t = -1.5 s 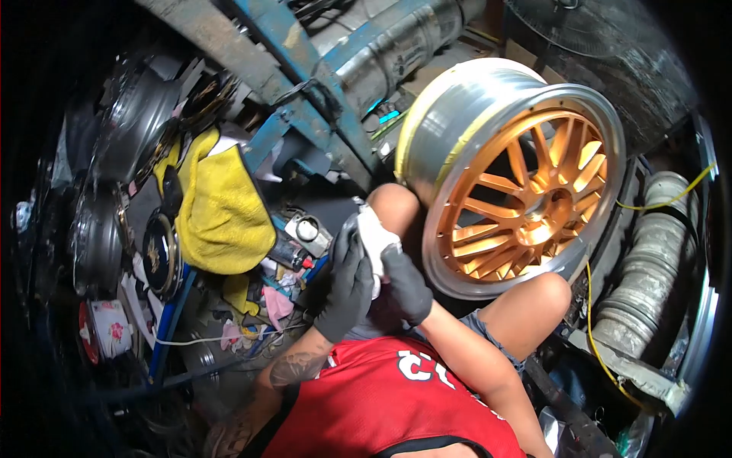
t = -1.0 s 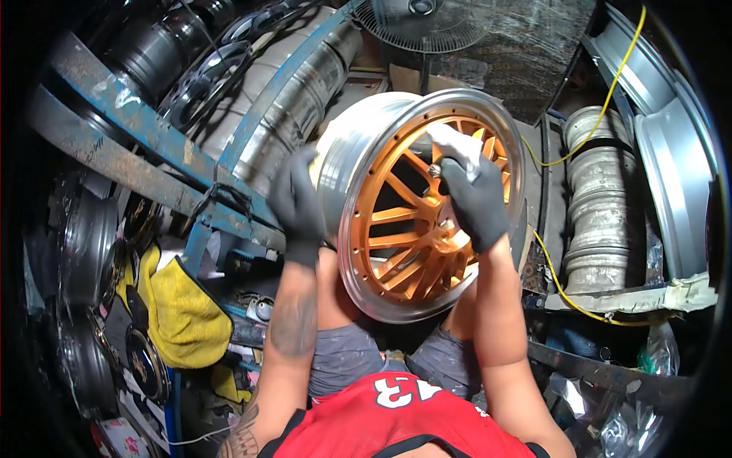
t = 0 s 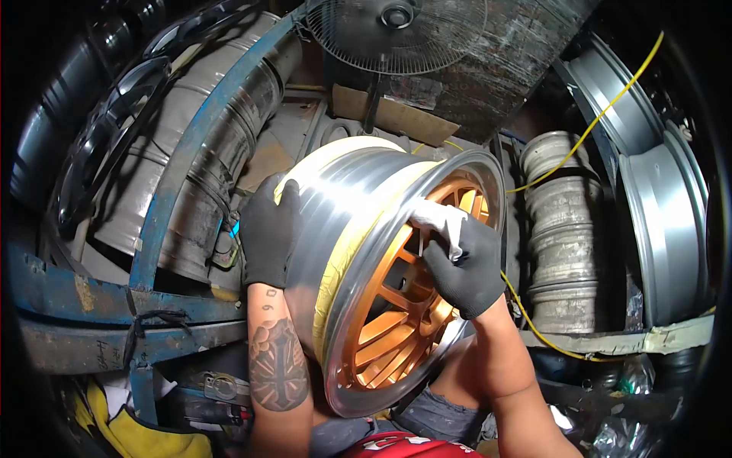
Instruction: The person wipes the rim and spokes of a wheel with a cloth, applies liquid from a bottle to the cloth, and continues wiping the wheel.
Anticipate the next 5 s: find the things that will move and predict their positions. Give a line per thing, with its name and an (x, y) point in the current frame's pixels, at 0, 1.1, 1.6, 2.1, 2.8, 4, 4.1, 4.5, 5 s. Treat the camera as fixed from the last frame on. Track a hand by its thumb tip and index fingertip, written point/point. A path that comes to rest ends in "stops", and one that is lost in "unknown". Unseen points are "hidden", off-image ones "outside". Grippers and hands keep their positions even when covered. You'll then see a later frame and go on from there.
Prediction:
orange-spoked wheel with silver rim: (389, 273) (397, 280) (396, 282) (399, 282) (402, 287) (403, 285) (404, 284) (402, 284) (407, 280)
white cloth: (441, 223) (411, 296) (460, 236) (473, 257) (433, 290) (407, 312) (463, 243) (384, 340) (448, 276)
left hand: (291, 182)/(282, 180) (289, 186)/(277, 193) (299, 184)/(285, 193) (299, 181)/(287, 191) (304, 179)/(291, 186) (310, 177)/(297, 182) (310, 179)/(296, 184) (309, 173)/(294, 180) (302, 178)/(293, 178)
right hand: (432, 242)/(418, 214) (406, 313)/(421, 303) (430, 258)/(445, 243) (471, 249)/(456, 253) (422, 310)/(438, 297) (407, 333)/(421, 320) (435, 287)/(446, 277) (384, 366)/(386, 350) (432, 310)/(441, 282)

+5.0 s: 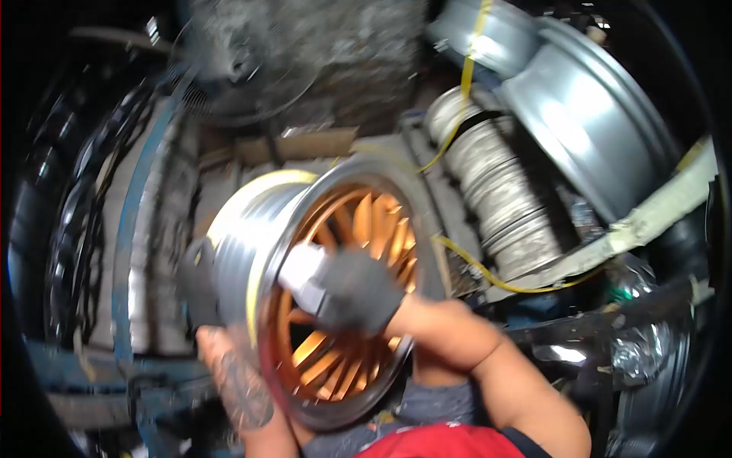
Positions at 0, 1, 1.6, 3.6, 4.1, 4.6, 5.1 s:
orange-spoked wheel with silver rim: (324, 289) (328, 278) (329, 276) hidden hidden (321, 257) (322, 260)
white cloth: (303, 275) (292, 304) (320, 251) (270, 241) (252, 276) (269, 248) (276, 235)
right hand: (301, 307)/(299, 281) (301, 320)/(315, 310) (319, 268)/(322, 258) (272, 253)/(284, 250) (257, 284)/(269, 274) (264, 276)/(275, 262) (271, 253)/(289, 248)

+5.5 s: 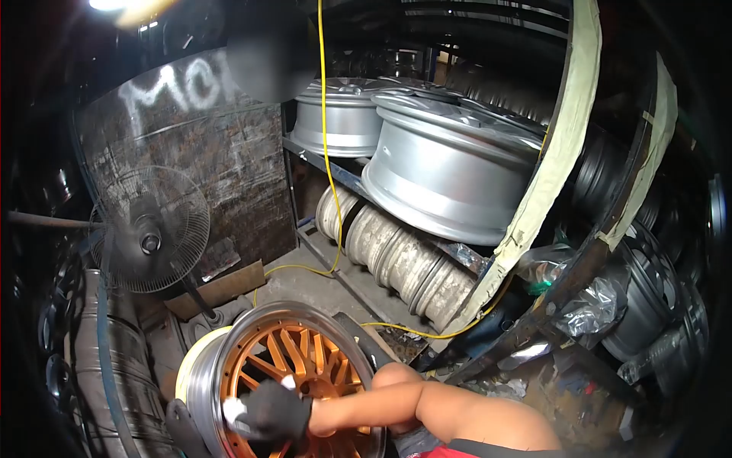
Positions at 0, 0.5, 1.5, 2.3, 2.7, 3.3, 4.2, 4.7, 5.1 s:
orange-spoked wheel with silver rim: (281, 392) (277, 390) (270, 383) (293, 408) (293, 411) (289, 416) (281, 411) (276, 411) (273, 405)
white cloth: (236, 412) (234, 422) (225, 411) (257, 422) (269, 435) (272, 433) (268, 429) stops
left hand: (175, 398)/(181, 409) (173, 395)/(179, 406) (174, 396)/(180, 406) (183, 409)/(192, 415) (184, 410)/(191, 414) (184, 412)/(197, 419) (183, 406)/(191, 412) stops
right hand: (243, 433)/(253, 424) (243, 433)/(247, 423) (230, 422)/(237, 413) (262, 438)/(279, 430) (271, 453)/(289, 443) (272, 444)/(286, 436) (265, 439)/(285, 434) (273, 435)/(267, 425) (266, 436)/(276, 431)

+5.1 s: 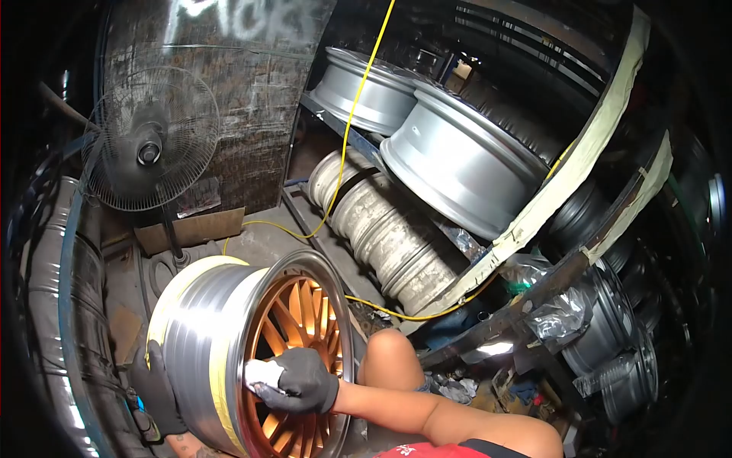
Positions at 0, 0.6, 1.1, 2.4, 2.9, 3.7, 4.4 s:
orange-spoked wheel with silver rim: (252, 357) (234, 314) (225, 298) (291, 380) (272, 379) (270, 370) (267, 356)
white cloth: (263, 377) (238, 302) hidden (300, 391) (267, 426) (254, 365) (267, 336)
left hand: (150, 344)/(155, 354) (140, 294)/(146, 310) (141, 273)/(146, 289) (166, 347)/(157, 337) (153, 339)/(147, 334) (152, 334)/(148, 332) (154, 326)/(157, 336)
right hand: (259, 389)/(270, 383) (196, 331)/(202, 322) (173, 293)/(180, 289) (293, 401)/(307, 393) (261, 425)/(284, 416) (251, 388)/(271, 381) (263, 352)/(275, 347)

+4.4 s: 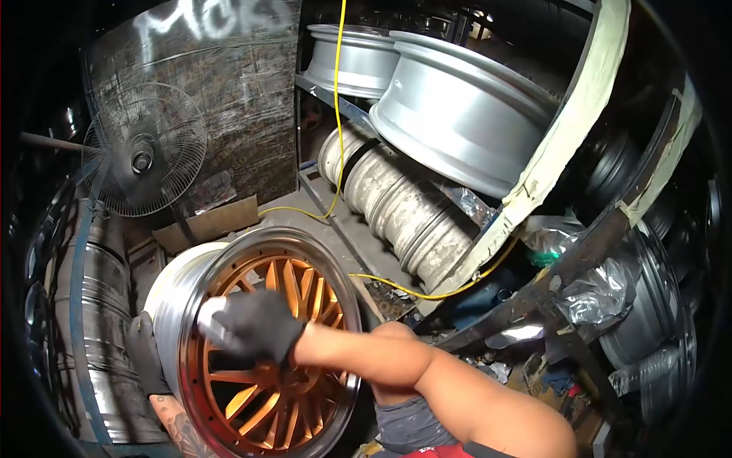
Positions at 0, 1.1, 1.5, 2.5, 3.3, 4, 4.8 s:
orange-spoked wheel with silver rim: (256, 341) (250, 353) (249, 356) (250, 358) (248, 353) (250, 346) (247, 347)
white cloth: (214, 318) (199, 353) (203, 354) (212, 353) (205, 372) (201, 321) (206, 303)
right hand: (207, 334)/(225, 331) (193, 362)/(210, 354) (197, 370)/(222, 365) (212, 369)/(234, 360) (205, 373)/(223, 365) (203, 347)/(214, 338) (207, 336)/(212, 331)

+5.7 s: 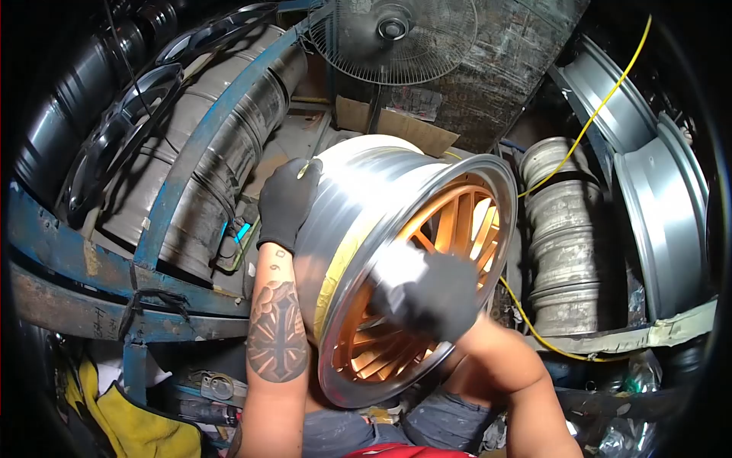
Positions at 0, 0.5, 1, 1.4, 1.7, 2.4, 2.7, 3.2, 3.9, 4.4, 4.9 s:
white cloth: (397, 268) (444, 216) (420, 239) (431, 221) (374, 291) (444, 212) (443, 219) (431, 235) (398, 293) (412, 279) (446, 236)
left hand: (317, 163)/(309, 172) (317, 163)/(308, 169) (319, 162)/(311, 172) (318, 163)/(310, 173) (317, 163)/(310, 176) (317, 164)/(310, 174) (318, 164)/(311, 175) (318, 173)/(316, 175) (313, 180)/(315, 187) (314, 183)/(316, 186) (307, 183)/(300, 189)
right hand: (402, 280)/(418, 277) (417, 263)/(426, 255) (405, 264)/(423, 262) (415, 246)/(431, 238) (391, 287)/(406, 280) (418, 247)/(432, 248) (422, 250)/(435, 255) (413, 284)/(425, 274) (403, 304)/(414, 297) (410, 300)/(420, 294) (418, 281)/(431, 278)

